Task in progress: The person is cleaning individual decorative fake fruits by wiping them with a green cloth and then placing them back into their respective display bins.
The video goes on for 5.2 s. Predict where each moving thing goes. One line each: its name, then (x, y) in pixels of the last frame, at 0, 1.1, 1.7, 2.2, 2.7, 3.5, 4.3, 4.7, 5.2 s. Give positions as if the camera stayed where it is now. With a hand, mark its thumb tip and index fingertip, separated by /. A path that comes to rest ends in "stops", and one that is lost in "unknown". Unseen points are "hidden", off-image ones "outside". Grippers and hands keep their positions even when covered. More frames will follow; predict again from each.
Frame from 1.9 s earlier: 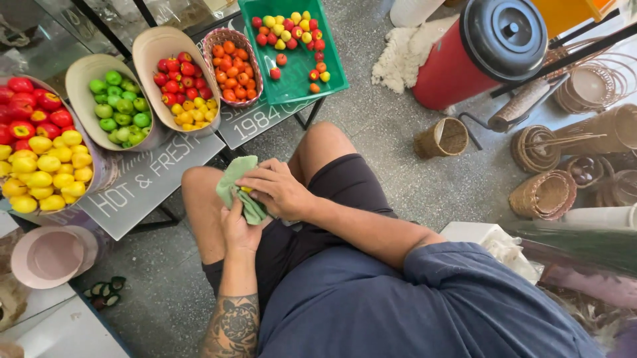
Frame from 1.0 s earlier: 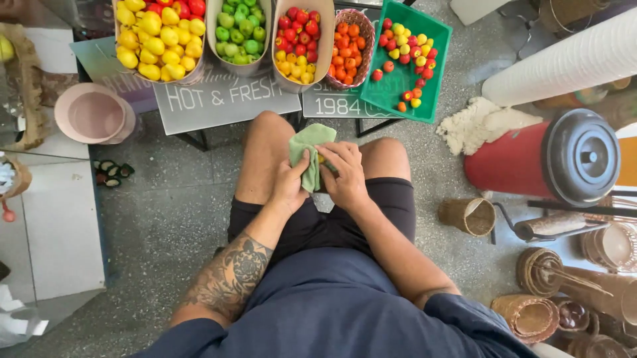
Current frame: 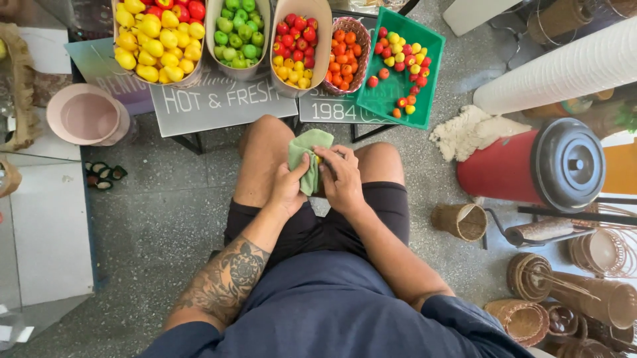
green cloth: (307, 154) (307, 152) (311, 152) (306, 152) (308, 157) (316, 172) (302, 172) stops
small yellow fake fruit: (317, 159) (319, 161) (317, 162) (316, 163) (313, 141) (309, 106) hidden hidden hidden
left hand: (309, 152)/(309, 160) (308, 151)/(309, 158) (309, 154)/(310, 158) (306, 151)/(308, 157) (306, 154)/(308, 162) (315, 164)/(318, 173) (296, 175)/(304, 175) (294, 179)/(299, 178) (298, 175)/(300, 175)
right hand: (320, 163)/(314, 149) (320, 165)/(314, 151) (322, 168)/(315, 153) (317, 172)/(312, 150) (315, 173)/(314, 154) (305, 111)/(317, 95) (351, 97)/(353, 93) (379, 85)/(385, 76) (367, 101)/(369, 91)

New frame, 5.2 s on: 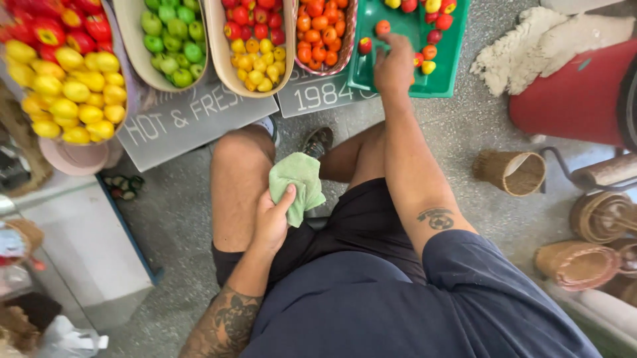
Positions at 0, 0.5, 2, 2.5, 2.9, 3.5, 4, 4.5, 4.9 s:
green cloth: (298, 184) (300, 185) (291, 197) (275, 199) (263, 190) (273, 167) (274, 180) (275, 177) (278, 173)
small red fake apple: (365, 45) (371, 44) (336, 307) (281, 336) (272, 294) (253, 264) (238, 273) (220, 284) (220, 286)
left hand: (291, 190)/(296, 184) (296, 185)/(296, 183) (243, 206)/(288, 183) (272, 213)/(274, 212) (285, 217)/(274, 196) (286, 184)/(284, 173) (282, 186)/(283, 186) (271, 172)/(283, 182) (274, 170)/(286, 178)
right hand: (380, 52)/(381, 38) (362, 56)/(362, 37) (317, 226)/(310, 223) (294, 244)/(283, 231) (284, 218)/(277, 203) (289, 199)/(285, 180) (290, 195)/(281, 178) (279, 202)/(270, 194) (276, 202)/(264, 198)

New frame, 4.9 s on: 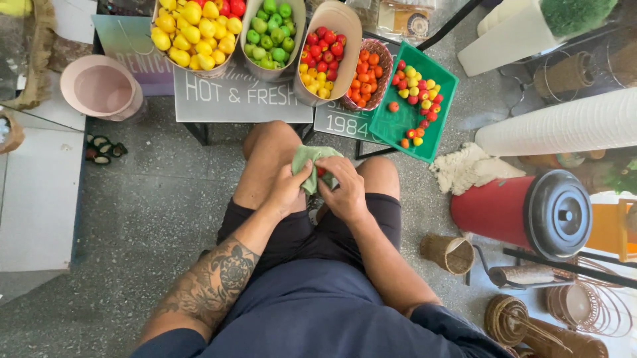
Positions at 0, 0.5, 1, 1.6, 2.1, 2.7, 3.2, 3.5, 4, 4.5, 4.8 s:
small red fake apple: (320, 171) (323, 172) (332, 172) (336, 175) (338, 176) (335, 175) (339, 170) (340, 174) (338, 173) (336, 176) (331, 177)
left hand: (311, 159)/(313, 172) (315, 159)/(315, 166) (325, 164)/(320, 166) (332, 169)/(323, 169) (337, 172)/(325, 170) (326, 168)/(323, 174) (313, 167)/(308, 162) (313, 172)/(308, 165) (311, 169)/(306, 163) (305, 168)/(301, 162) (304, 164)/(304, 161)
right hand: (316, 174)/(316, 163) (319, 175)/(323, 164) (326, 175)/(329, 165) (333, 179)/(337, 170) (332, 182)/(337, 170) (333, 182)/(334, 168) (334, 176)/(341, 161) (333, 176)/(339, 160) (332, 176)/(336, 164) (330, 180)/(335, 165) (326, 183)/(329, 167)

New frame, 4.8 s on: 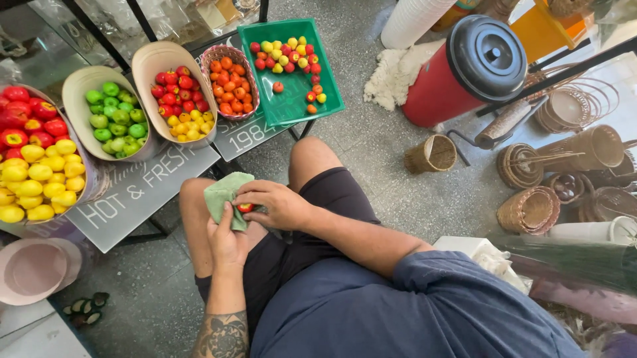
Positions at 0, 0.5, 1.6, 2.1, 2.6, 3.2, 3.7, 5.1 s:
small red fake apple: (245, 206) (245, 201) (239, 205) (238, 199) (234, 194) (241, 199) stops

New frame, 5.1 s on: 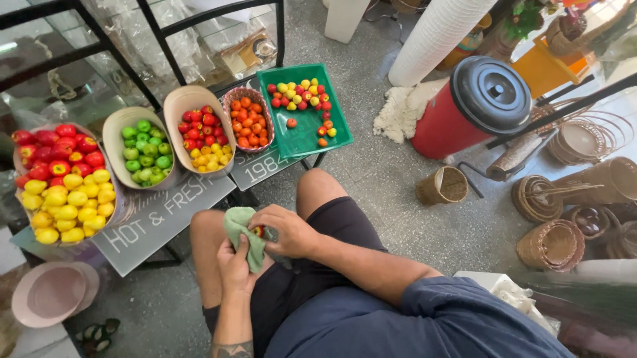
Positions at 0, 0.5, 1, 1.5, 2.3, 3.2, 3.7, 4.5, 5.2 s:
green cloth: (242, 233) (246, 235) (244, 235) (239, 239) (242, 240) (235, 241) (245, 234) (233, 242) (233, 243)
small red fake apple: (259, 232) (253, 239) (249, 240) (242, 238) (245, 242) (244, 240) (244, 242) (231, 260) (230, 254)
left hand: (243, 238)/(244, 231) (245, 235)/(246, 234) (247, 235)/(247, 234) (236, 233)/(240, 238) (241, 231)/(244, 234) (243, 233)/(240, 238) (235, 234)/(245, 234) (222, 242)/(235, 235) (223, 240)/(245, 249)
right hand: (261, 240)/(251, 226) (257, 248)/(241, 236) (252, 246)/(235, 237) (249, 246)/(238, 227) (252, 248)/(236, 237) (250, 247)/(240, 237) (245, 254)/(231, 238) (236, 268)/(217, 255) (241, 256)/(229, 247)

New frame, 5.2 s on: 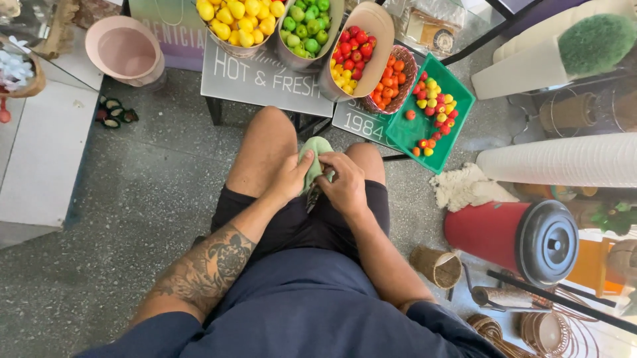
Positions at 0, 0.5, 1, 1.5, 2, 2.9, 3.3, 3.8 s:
green cloth: (316, 157) (310, 149) (310, 150) (307, 151) (308, 154) (295, 152) (293, 149) (290, 154)
small red fake apple: (318, 164) (318, 160) (321, 163) (320, 162) (322, 160) (311, 152) stops
left hand: (313, 149)/(317, 170) (310, 148)/(310, 159) (317, 148)/(315, 157) (316, 152)/(314, 161) (320, 160)/(316, 157) (297, 146)/(300, 155) (301, 151)/(296, 158) (295, 160)/(294, 164)
right hand: (317, 173)/(319, 158) (321, 169)/(319, 151) (316, 166)/(319, 154) (319, 168)/(315, 155) (321, 169)/(320, 153) (312, 163)/(315, 149) (307, 167)/(309, 148) (302, 160)/(301, 145)

